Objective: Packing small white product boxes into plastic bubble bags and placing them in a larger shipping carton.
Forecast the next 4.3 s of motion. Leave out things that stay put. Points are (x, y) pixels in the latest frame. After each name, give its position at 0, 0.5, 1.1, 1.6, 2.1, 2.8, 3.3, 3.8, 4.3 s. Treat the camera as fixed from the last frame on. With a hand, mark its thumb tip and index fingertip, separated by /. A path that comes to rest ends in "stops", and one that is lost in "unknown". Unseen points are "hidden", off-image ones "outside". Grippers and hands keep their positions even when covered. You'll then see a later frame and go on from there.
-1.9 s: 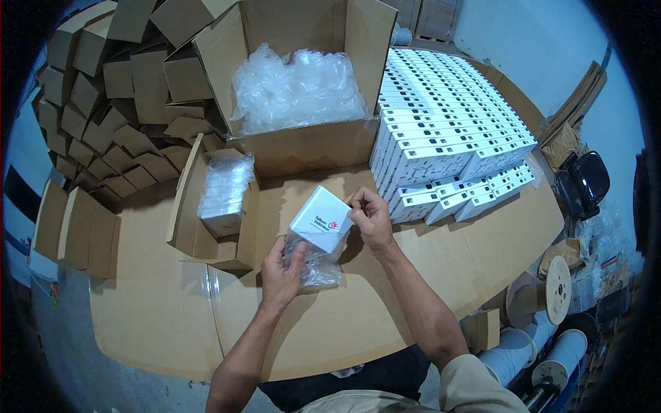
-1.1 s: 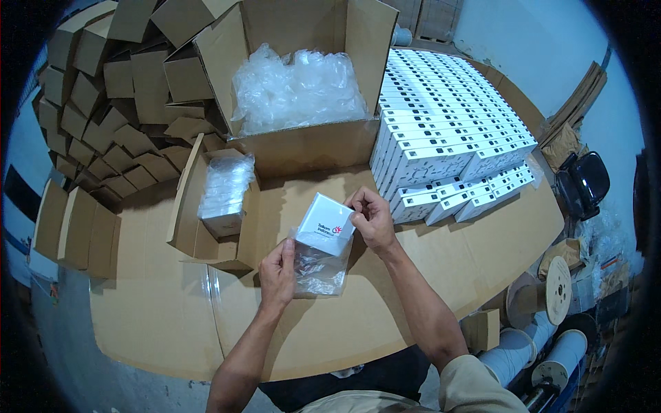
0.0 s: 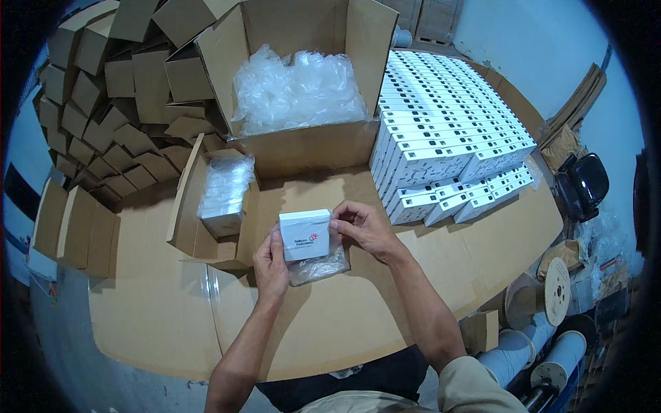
white product box with red logo: (305, 234) (308, 235) (316, 228) (319, 232) (320, 232) (320, 230) (322, 230) (321, 230) (272, 191)
clear plastic bag: (315, 258) (310, 230) (315, 224) (318, 228) (319, 228) (317, 228) (320, 228) (319, 228) (269, 188)
left hand: (276, 231)/(285, 223) (268, 220)/(284, 205) (308, 224)/(306, 213) (301, 217)/(298, 220) (298, 214)/(292, 217) (301, 216)/(288, 204) (318, 233)/(306, 214) (318, 243)/(297, 215) (316, 311)/(293, 280)
right hand: (332, 224)/(331, 223) (335, 213)/(336, 212) (330, 226)/(325, 215) (336, 220)/(333, 219) (333, 210)/(338, 207) (333, 226)/(327, 212) (336, 230)/(332, 215) (340, 228)/(337, 212) (303, 205)/(302, 188)

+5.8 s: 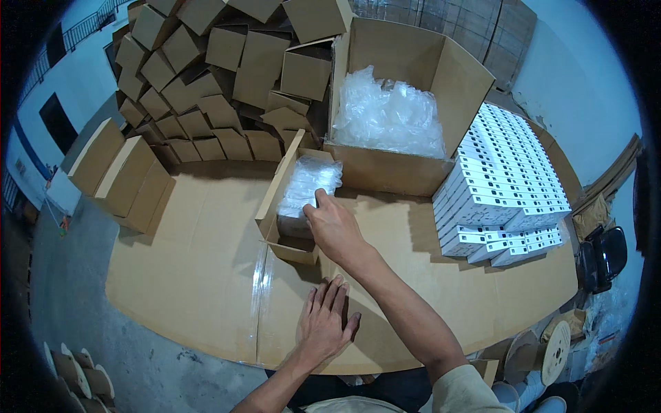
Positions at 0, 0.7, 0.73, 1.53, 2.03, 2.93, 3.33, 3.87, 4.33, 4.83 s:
white product box with red logo: (486, 251) (486, 251) (486, 251) (489, 253) (481, 263) (384, 227) stops
left hand: (358, 316)/(343, 286) (366, 267)/(363, 241) (366, 261)/(363, 236) (368, 231)/(364, 212) (368, 233)/(363, 214) (375, 225)/(373, 227) (368, 230)/(363, 213) (366, 239)/(363, 217) (376, 217)/(367, 200) (403, 100)/(399, 94)
right hand: (313, 220)/(311, 214) (446, 250)/(451, 233) (457, 251)/(462, 236) (488, 264)/(493, 247) (489, 274)/(489, 258) (393, 246)/(392, 228) (396, 234)/(410, 213) (394, 241)/(402, 218) (411, 245)/(413, 229) (404, 247)/(406, 234)

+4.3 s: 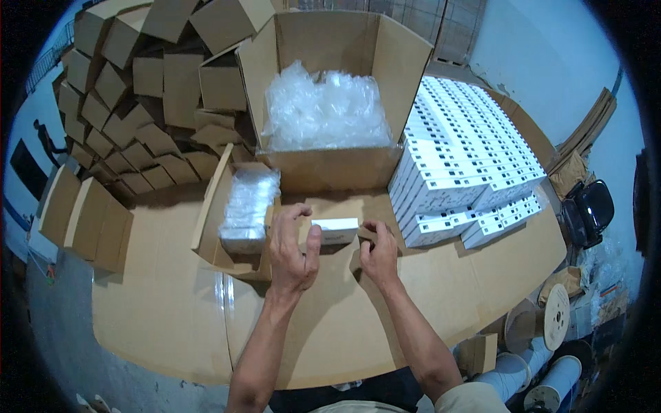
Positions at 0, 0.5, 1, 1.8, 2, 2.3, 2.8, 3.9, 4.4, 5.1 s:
clear plastic bag: hidden hidden hidden (320, 75) (319, 75) (317, 59) (362, 138) (343, 273) (352, 268) (359, 254)
left hand: (315, 225)/(304, 208) (333, 91)/(328, 85) (333, 81)/(326, 81) (321, 76)/(319, 66) (319, 71)/(315, 64) (311, 43)/(309, 40) (344, 110)/(343, 106) (326, 252)/(322, 250) (337, 260)/(332, 254) (338, 269)/(337, 264)
right hand: (370, 242)/(369, 225) (363, 245)/(363, 231) (363, 246)/(363, 234) (362, 246)/(363, 235) (362, 246)/(363, 234) (363, 245)/(363, 235) (372, 236)/(369, 229) (368, 269)/(367, 256) (364, 257)/(363, 257) (392, 242)/(387, 236)

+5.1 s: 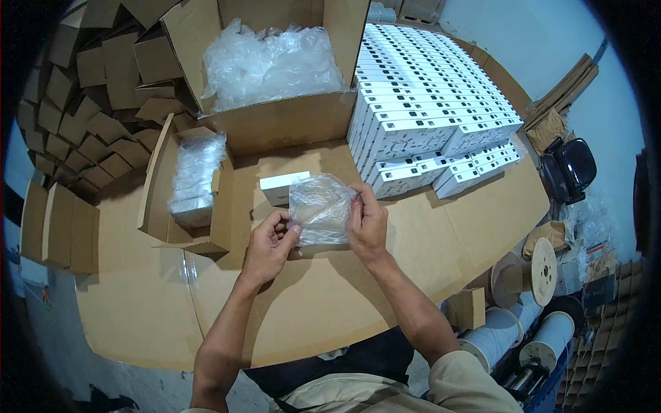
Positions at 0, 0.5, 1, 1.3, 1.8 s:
clear plastic bag: (321, 211) (302, 226) (280, 214) stops
left hand: (300, 229)/(299, 224) (284, 215)/(291, 216) (250, 206)/(261, 208) (250, 207)/(261, 210) (242, 207)/(257, 210)
right hand: (356, 194)/(350, 188) (326, 211)/(324, 208) (325, 233)/(329, 235) (324, 230)/(325, 231) (337, 218)/(343, 224)

